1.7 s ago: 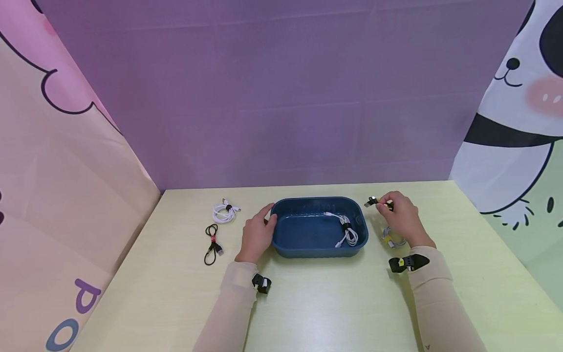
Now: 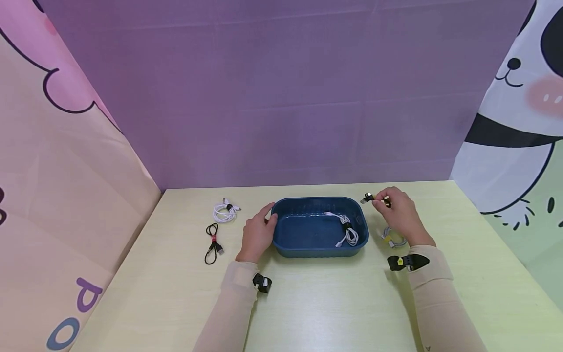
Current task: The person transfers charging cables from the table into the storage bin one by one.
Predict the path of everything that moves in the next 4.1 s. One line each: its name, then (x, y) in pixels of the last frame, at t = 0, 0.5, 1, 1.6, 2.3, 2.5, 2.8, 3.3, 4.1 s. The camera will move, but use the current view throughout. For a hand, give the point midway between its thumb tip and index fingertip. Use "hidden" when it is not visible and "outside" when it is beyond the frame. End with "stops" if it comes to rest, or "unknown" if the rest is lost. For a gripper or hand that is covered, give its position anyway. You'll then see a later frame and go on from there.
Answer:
black cable with yellow ties: (377, 200) (376, 199) (376, 199) (372, 199) (368, 199) (367, 200) (366, 200) stops
right hand: (366, 201) (365, 200) (364, 200) (359, 200) (357, 201) (356, 201) (356, 201) (353, 202) (350, 203)

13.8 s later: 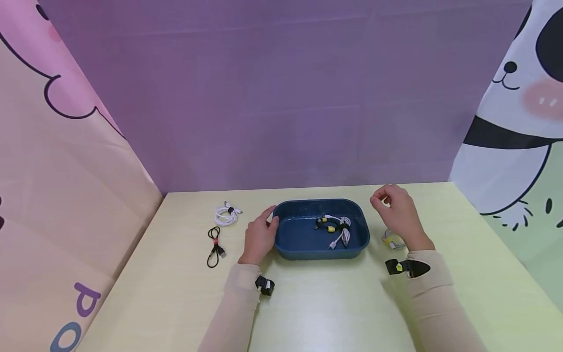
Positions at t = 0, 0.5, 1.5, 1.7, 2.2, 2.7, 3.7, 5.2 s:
gray coiled cable with yellow ties: (394, 240) (394, 240) (394, 238) (393, 237) (390, 232) (385, 229) (384, 227) (389, 198)
right hand: (363, 198) (374, 205) (381, 232) (380, 236) (375, 233) (371, 228) (369, 228) (374, 194)

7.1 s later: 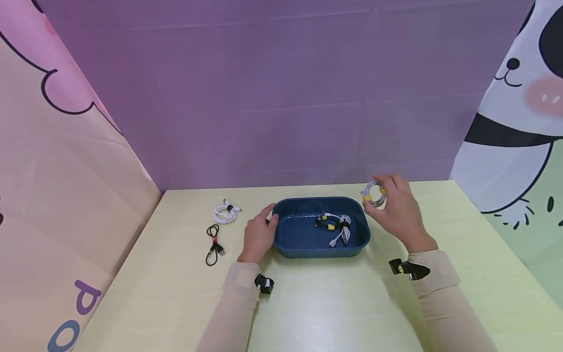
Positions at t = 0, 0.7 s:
gray coiled cable with yellow ties: (374, 194) (363, 197)
right hand: (360, 190) (347, 194)

